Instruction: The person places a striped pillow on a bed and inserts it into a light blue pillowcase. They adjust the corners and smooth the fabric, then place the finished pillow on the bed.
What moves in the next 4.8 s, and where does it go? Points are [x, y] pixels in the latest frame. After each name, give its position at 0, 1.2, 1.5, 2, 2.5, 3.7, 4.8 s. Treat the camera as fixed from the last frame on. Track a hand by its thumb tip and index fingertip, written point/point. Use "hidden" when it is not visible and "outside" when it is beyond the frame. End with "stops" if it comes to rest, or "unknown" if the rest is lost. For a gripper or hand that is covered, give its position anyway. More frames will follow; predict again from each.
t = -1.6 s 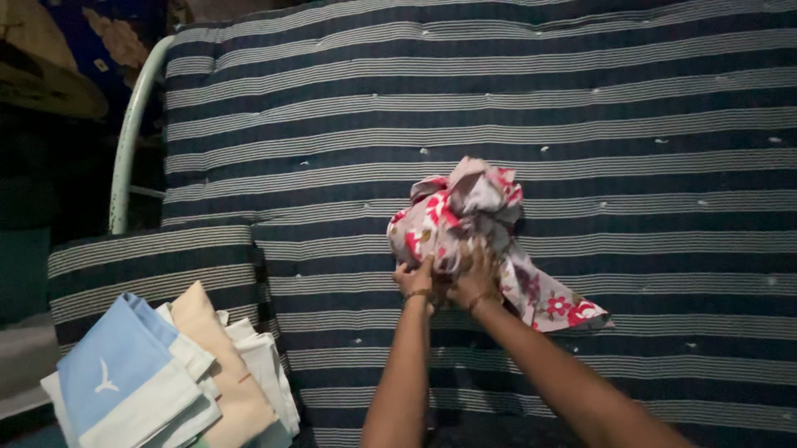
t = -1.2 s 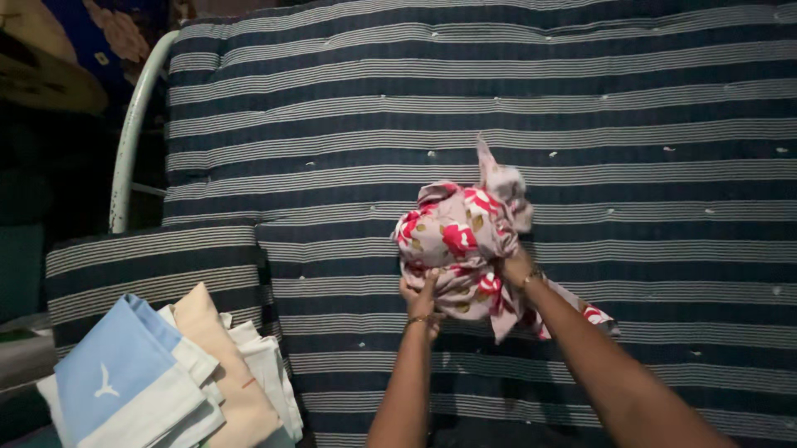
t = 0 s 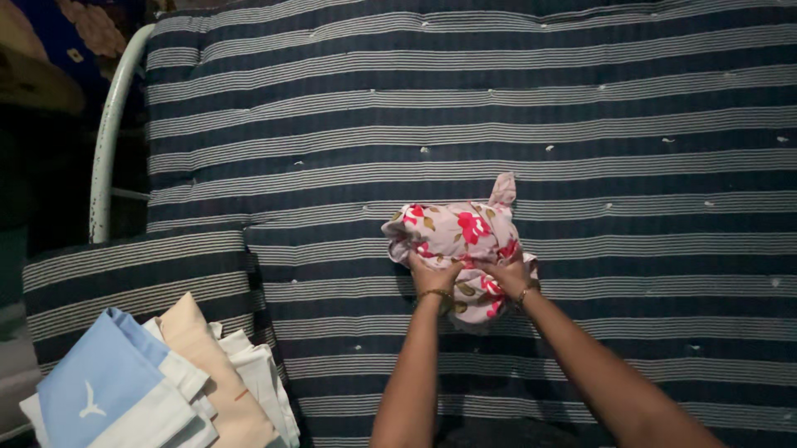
pink floral cloth: [463, 246] [457, 189] [464, 182] [460, 185] outside outside outside
left hand: [462, 265]/[411, 246] [445, 195]/[401, 186] [448, 195]/[404, 185] [446, 183]/[397, 188] [449, 15]/outside [461, 274]/[449, 248] [463, 337]/[451, 302]
right hand: [484, 264]/[491, 250] [466, 215]/[522, 197] [453, 213]/[482, 195] [471, 201]/[470, 203] outside [464, 273]/[456, 252] [464, 327]/[457, 302]

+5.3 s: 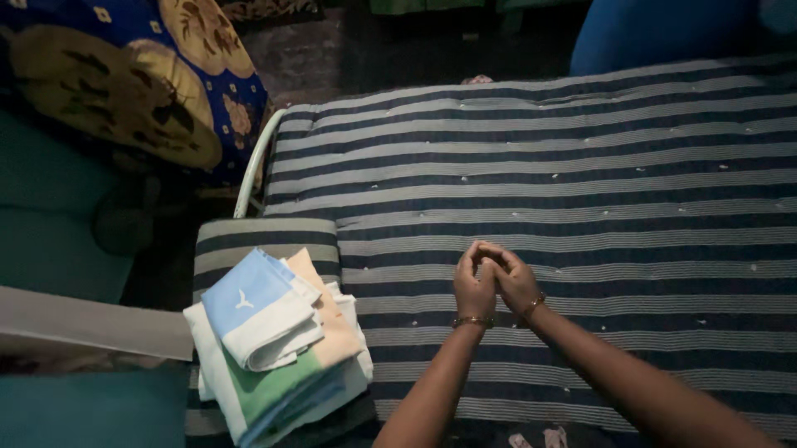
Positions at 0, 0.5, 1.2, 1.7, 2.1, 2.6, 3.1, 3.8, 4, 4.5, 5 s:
light blue and white pillowcase with bird print: [261, 310] [261, 310] [261, 310] [261, 310] [261, 310] [261, 310] [264, 327] [262, 326] [268, 328] [319, 346] [404, 353]
left hand: [488, 261]/[477, 242] [463, 285]/[451, 264] [446, 340]/[428, 318] [417, 365]/[399, 343] [359, 363]/[345, 343] [283, 375]/[266, 363] [267, 394]/[239, 388] [244, 401]/[239, 403] [271, 396]/[268, 397] [322, 396]/[309, 392] [369, 380]/[366, 369]
right hand: [487, 260]/[480, 246] [463, 284]/[456, 269] [443, 334]/[432, 319] [415, 349]/[406, 338] [363, 351]/[355, 341] [292, 366]/[283, 352] [278, 398]/[261, 376] [286, 369]/[282, 367] [296, 388]/[283, 360] [330, 374]/[324, 367] [397, 367]/[393, 350]

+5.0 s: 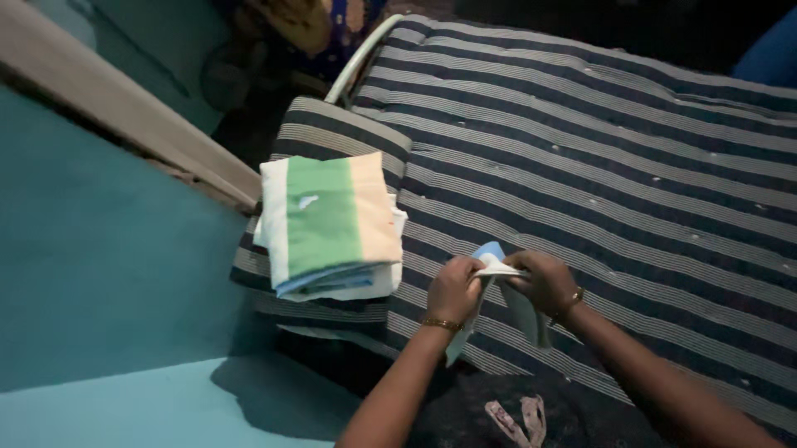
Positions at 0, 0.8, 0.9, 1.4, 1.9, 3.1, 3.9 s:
light blue and white pillowcase with bird print: [498, 276] [524, 343] stops
green, peach and white bedsheet: [331, 221] [331, 221] [331, 221] [331, 221] [344, 237] [455, 243] [592, 231]
left hand: [479, 277]/[479, 267] [494, 291]/[493, 281] [468, 284]/[467, 276] [363, 283]/[347, 271] [337, 287]/[288, 275] [447, 282]/[439, 276] [548, 249]/[549, 236]
right hand: [506, 277]/[507, 261] [499, 313]/[502, 302] [474, 306]/[474, 294] [404, 288]/[401, 262] [400, 270]/[408, 253] [503, 260]/[504, 251] [673, 257]/[687, 251]

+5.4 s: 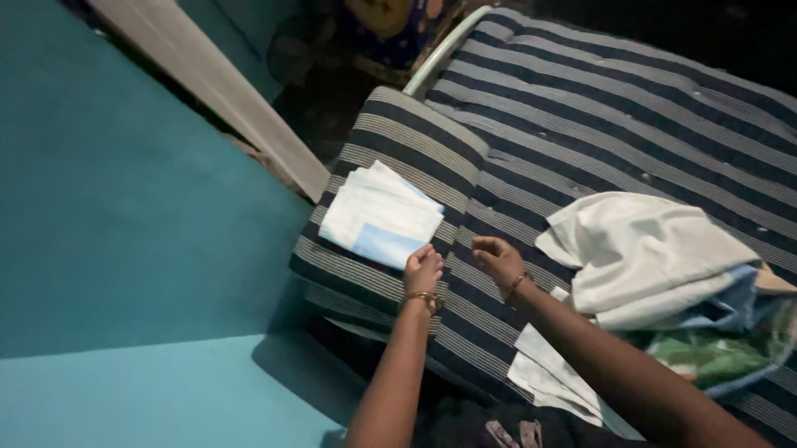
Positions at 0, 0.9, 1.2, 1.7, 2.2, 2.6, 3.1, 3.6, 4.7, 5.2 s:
white pillowcase with light blue patch: [382, 218] [385, 226] [384, 224] [420, 241] [545, 231] [608, 234] [626, 240] stops
left hand: [436, 252]/[431, 247] [402, 266]/[394, 261] [402, 268]/[396, 265] [411, 271]/[404, 265] [486, 256]/[483, 247] [488, 259]/[487, 250] [480, 261]/[479, 252] [459, 266]/[458, 257] [356, 287]/[342, 290] [363, 285]/[335, 301]
right hand: [476, 252]/[475, 243] [420, 256]/[427, 243] [418, 259]/[445, 236] [454, 265]/[455, 249] [579, 244]/[581, 215] [617, 250]/[623, 232] [570, 258]/[573, 244] [507, 266]/[505, 255] [422, 282]/[439, 273] [411, 269]/[426, 265]

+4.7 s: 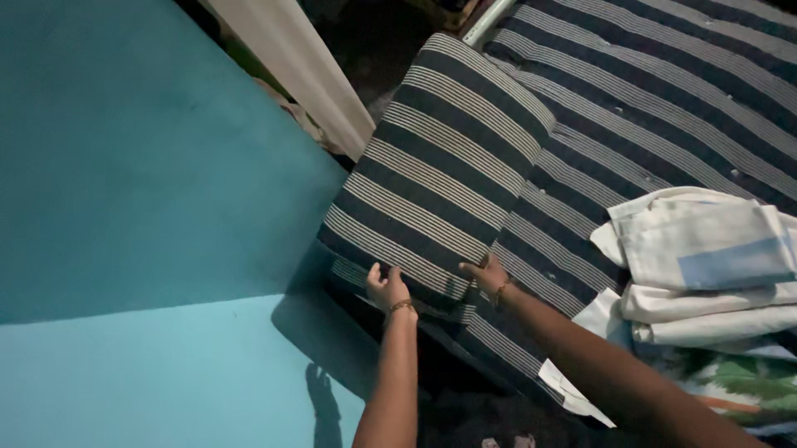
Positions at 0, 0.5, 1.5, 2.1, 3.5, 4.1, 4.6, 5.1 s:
dark striped pillow: [438, 172] [441, 178] [595, 248] [727, 307] [764, 379] [787, 381] stops
left hand: [396, 266]/[378, 266] [404, 265]/[370, 276] [482, 282]/[457, 283] [586, 319]/[551, 305] [638, 369]/[614, 333] [603, 349]/[590, 332] [550, 362]/[536, 343] [542, 398]/[524, 371]
right hand: [461, 265]/[478, 256] [457, 255]/[470, 250] [642, 293]/[637, 291] [785, 363]/[795, 374] outside [679, 435]/[675, 418] [621, 415]/[617, 397] [569, 406]/[558, 380]

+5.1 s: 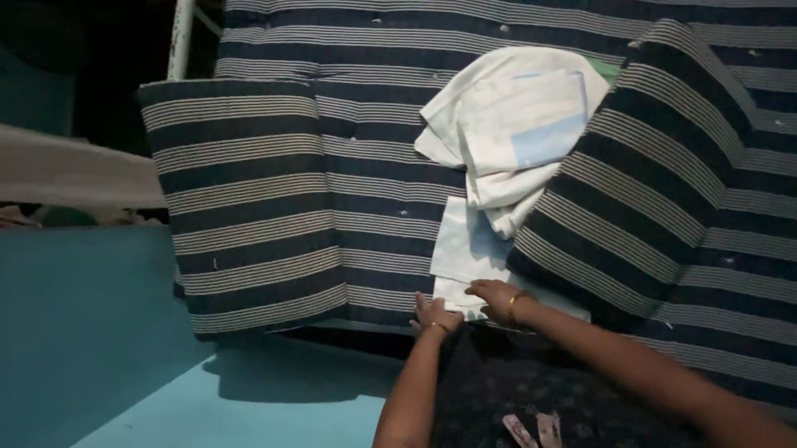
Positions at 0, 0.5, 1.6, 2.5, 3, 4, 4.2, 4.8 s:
light blue and white pillowcase with bird print: [473, 261] [473, 261] [468, 258] [489, 262] [524, 264] [602, 280] [610, 333] [705, 379]
left hand: [464, 316]/[442, 298] [474, 314]/[447, 297] [466, 289]/[459, 283] [473, 264]/[473, 268] [427, 210]/[432, 204] [552, 287]/[558, 251] [566, 286]/[553, 252] [616, 293]/[596, 290]
right hand: [486, 309]/[468, 292] [482, 302]/[466, 281] [488, 295]/[475, 274] [490, 288]/[488, 267] [567, 245]/[563, 241] [638, 261]/[633, 251] [644, 296]/[635, 273] [711, 292]/[708, 280]

